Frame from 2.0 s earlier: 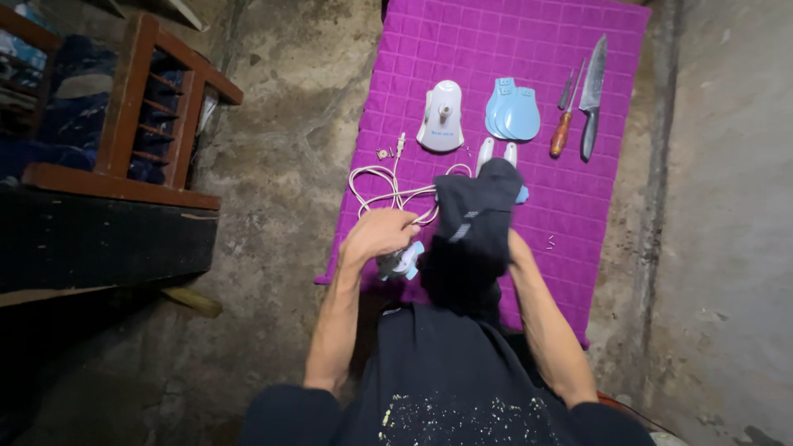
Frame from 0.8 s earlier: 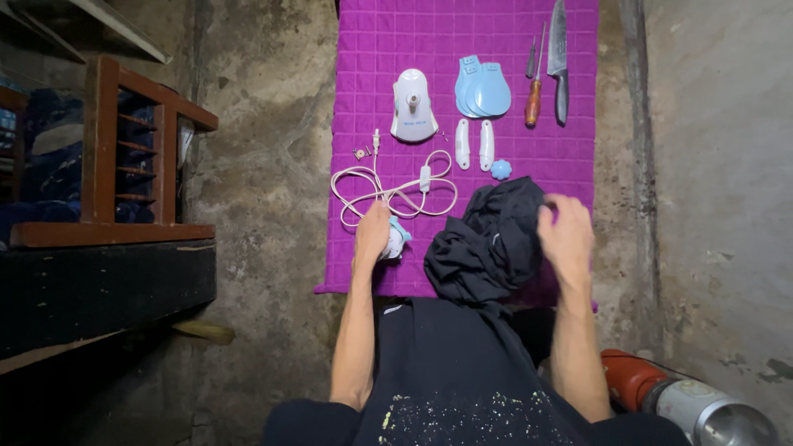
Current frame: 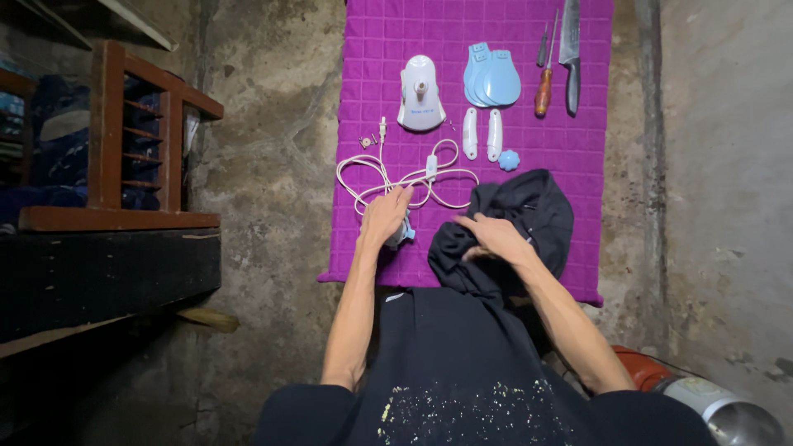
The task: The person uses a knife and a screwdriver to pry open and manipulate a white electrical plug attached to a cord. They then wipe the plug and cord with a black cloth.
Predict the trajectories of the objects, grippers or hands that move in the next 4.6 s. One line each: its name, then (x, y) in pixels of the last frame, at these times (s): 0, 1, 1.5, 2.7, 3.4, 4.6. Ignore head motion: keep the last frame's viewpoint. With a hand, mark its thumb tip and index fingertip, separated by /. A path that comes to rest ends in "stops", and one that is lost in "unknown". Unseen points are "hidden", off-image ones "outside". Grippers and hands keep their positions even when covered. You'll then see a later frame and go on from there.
black cloth: (508, 233) (473, 199) (457, 225) (502, 169) (474, 214) (529, 175)
white and blue fan motor: (399, 230) (401, 230) (376, 222) (397, 226) hidden (397, 201)
white power cord with plug: (399, 183) (374, 176) (410, 183) (375, 174) (373, 176) (438, 172)
left hand: (408, 193)/(401, 198) (410, 213)/(404, 199) (388, 196)/(388, 183) (416, 202)/(418, 192) (425, 180)/(423, 175) (399, 152)/(391, 165)
right hand: (465, 253)/(461, 221) (473, 184)/(472, 149) (439, 185)/(447, 190) (473, 207)/(481, 173) (433, 188)/(427, 183) (592, 151)/(591, 137)

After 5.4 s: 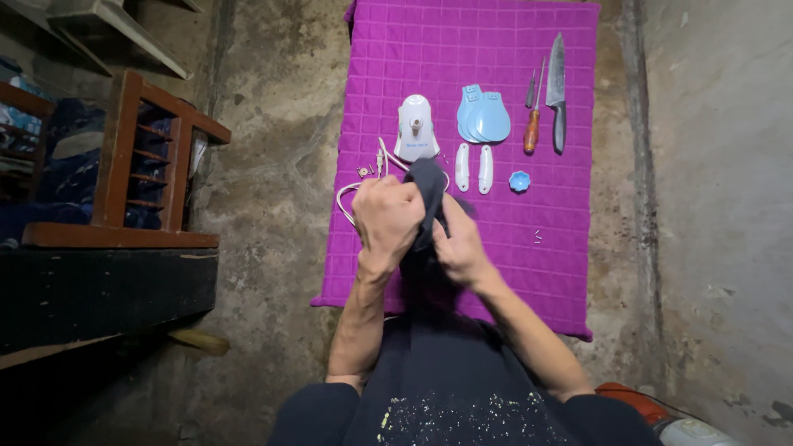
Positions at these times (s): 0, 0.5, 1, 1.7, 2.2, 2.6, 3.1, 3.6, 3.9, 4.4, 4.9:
black cloth: (426, 229) (453, 241) (520, 212) (447, 249) (471, 244) (461, 251) (447, 242) (470, 281) (474, 256) (492, 291) (486, 238)
white and blue fan motor: (360, 213) (343, 207) (318, 233) (373, 259) (378, 261) (392, 230) (408, 226) stops
white power cord with plug: (365, 183) (397, 201) (384, 200) (392, 192) (403, 205) (407, 200) (386, 193) (400, 201) (397, 198) (435, 198) (424, 182)
left hand: (415, 189)/(408, 204) (327, 159)/(331, 180) (301, 177)/(302, 203) (415, 227)/(387, 234) (404, 229)/(392, 241) (401, 218)/(393, 226) (421, 196)/(431, 209) (363, 179)/(376, 182) (457, 201)/(474, 199) (376, 148)/(389, 151) (474, 180)/(495, 178)
right hand: (429, 222)/(430, 196) (470, 217)/(475, 212) (577, 186)/(562, 171) (443, 228)/(441, 224) (493, 219)/(483, 216) (473, 224)/(466, 231) (449, 215)/(442, 219) (494, 266)/(488, 270) (487, 220)/(484, 230) (533, 272)/(521, 273) (495, 202)/(491, 212)

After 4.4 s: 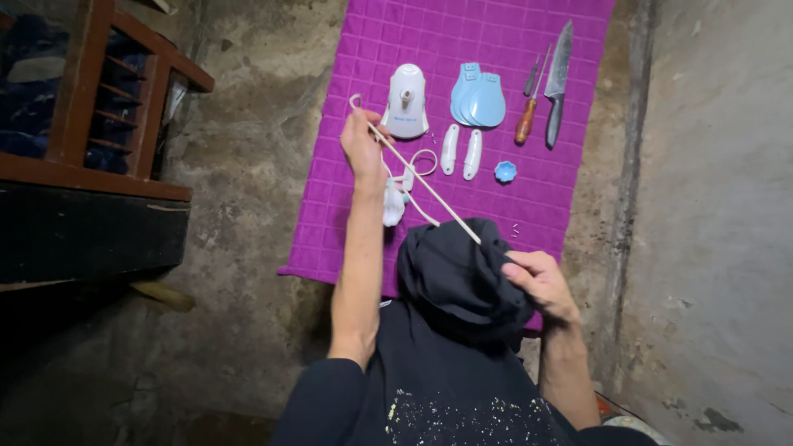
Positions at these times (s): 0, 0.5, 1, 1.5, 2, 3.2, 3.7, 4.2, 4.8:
black cloth: (458, 278) (462, 224) (465, 267) (481, 249) (513, 224) (469, 270) (461, 245) (450, 233) (477, 239)
white and blue fan motor: (392, 202) (392, 202) (432, 229) (451, 213) (438, 212) (368, 103) stops
white power cord with plug: (415, 176) (407, 158) (419, 182) (417, 199) (439, 176) (418, 218) (408, 197) (392, 167) (402, 190)
left hand: (362, 115)/(375, 119) (458, 162)/(480, 164) (361, 129)/(377, 133) (445, 220)/(442, 185) (436, 219)/(425, 193) (377, 94)/(356, 77) (375, 111)/(346, 70) (420, 217)/(417, 186) (375, 168)/(378, 193)
right hand: (501, 264)/(490, 263) (477, 189)/(471, 198) (493, 228)/(485, 230) (522, 198)/(501, 197) (578, 174)/(556, 167) (506, 216)/(491, 210) (489, 187)/(476, 182) (473, 177)/(461, 173) (535, 170)/(534, 186)

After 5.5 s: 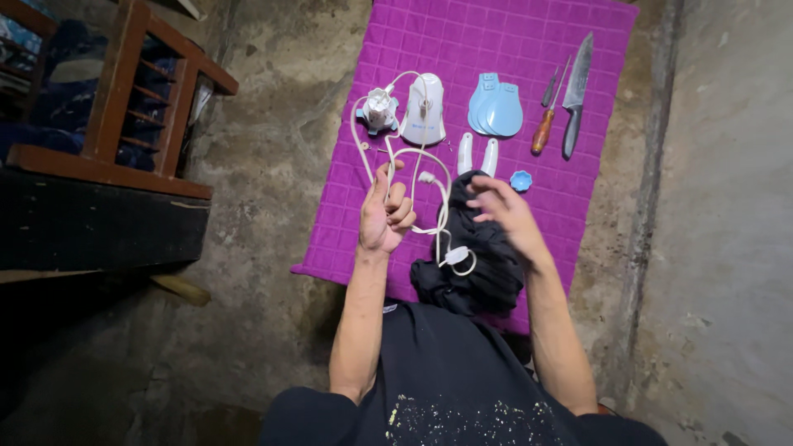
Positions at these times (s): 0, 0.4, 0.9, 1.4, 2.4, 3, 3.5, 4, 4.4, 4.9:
white power cord with plug: (424, 198) (394, 185) (379, 181) (370, 178) (360, 187) (329, 163) (373, 177) (347, 169) (363, 171) (361, 165)
left hand: (375, 173)/(399, 165) (351, 158)/(376, 151) (332, 152)/(357, 147) (333, 147)/(359, 144) (297, 114)/(315, 112) (351, 134)/(351, 132) (355, 129)/(364, 137) (384, 139)/(386, 140) (340, 120)/(350, 117) (327, 115)/(343, 109)
right hand: (491, 194)/(476, 184) (412, 207)/(413, 193) (403, 200)/(410, 204) (390, 203)/(395, 199) (416, 198)/(412, 205) (388, 208)/(392, 194) (459, 163)/(425, 174) (399, 171)/(400, 175) (386, 198)/(399, 174) (386, 192)/(390, 167)

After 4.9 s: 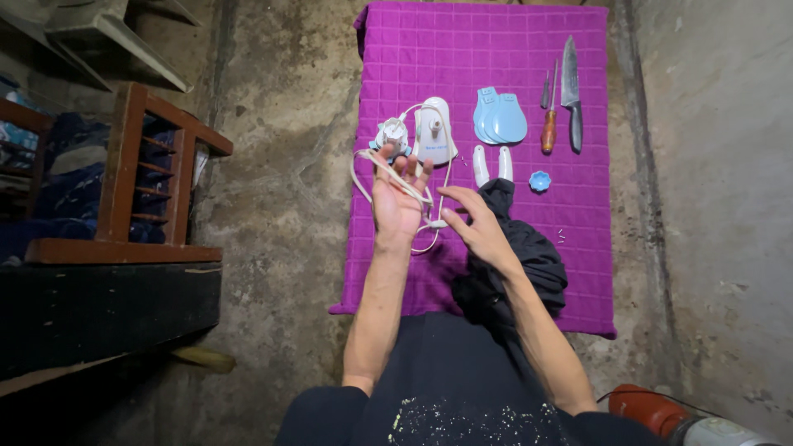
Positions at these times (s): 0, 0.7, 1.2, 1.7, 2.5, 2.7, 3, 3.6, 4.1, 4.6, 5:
white power cord with plug: (414, 198) (423, 196) (434, 197) (426, 226) (417, 217) (421, 222) (435, 213) (436, 207) (407, 217) (387, 219) (397, 212)
left hand: (374, 158)/(388, 150) (373, 168)/(387, 152) (408, 187)/(430, 178) (383, 193)/(398, 198) (362, 177)/(376, 192) (385, 180)/(398, 197) (412, 185)/(429, 198) (455, 195)/(440, 168) (363, 241)/(416, 191) (406, 264)/(433, 242) (431, 234)/(459, 206)
right hand: (442, 218)/(440, 195) (466, 211)/(470, 214) (471, 185)/(468, 195) (503, 174)/(484, 163) (457, 245)/(449, 237) (457, 273)/(451, 262) (467, 201)/(477, 181) (440, 229)/(445, 235) (499, 186)/(486, 166) (443, 233)/(434, 224) (490, 243)/(508, 226)

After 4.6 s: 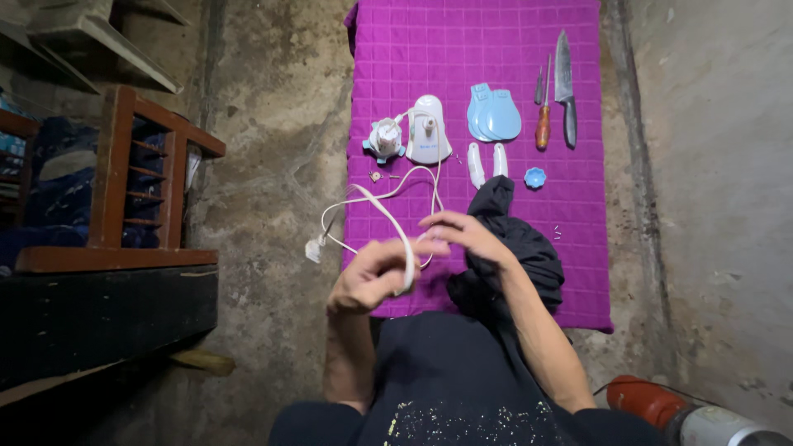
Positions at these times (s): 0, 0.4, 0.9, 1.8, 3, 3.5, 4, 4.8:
black cloth: (511, 253) (504, 257) (504, 249) (497, 260) (521, 229) (481, 247) (483, 241) (489, 258)
white power cord with plug: (384, 221) (395, 213) (404, 211) (390, 212) (385, 212) (414, 209) (408, 208) (393, 219)
left hand: (405, 266)/(432, 243) (430, 236)/(458, 206) (454, 192)/(457, 153) (449, 252)/(466, 242) (466, 222)/(450, 234) (416, 184)/(416, 203) (392, 199)/(395, 210) (441, 189)/(450, 200)
right hand: (442, 230)/(432, 221) (489, 240)/(508, 222) (533, 222)/(510, 209) (523, 202)/(487, 203) (516, 238)/(534, 198) (481, 204)/(493, 199) (488, 187)/(494, 183) (463, 217)/(470, 208)

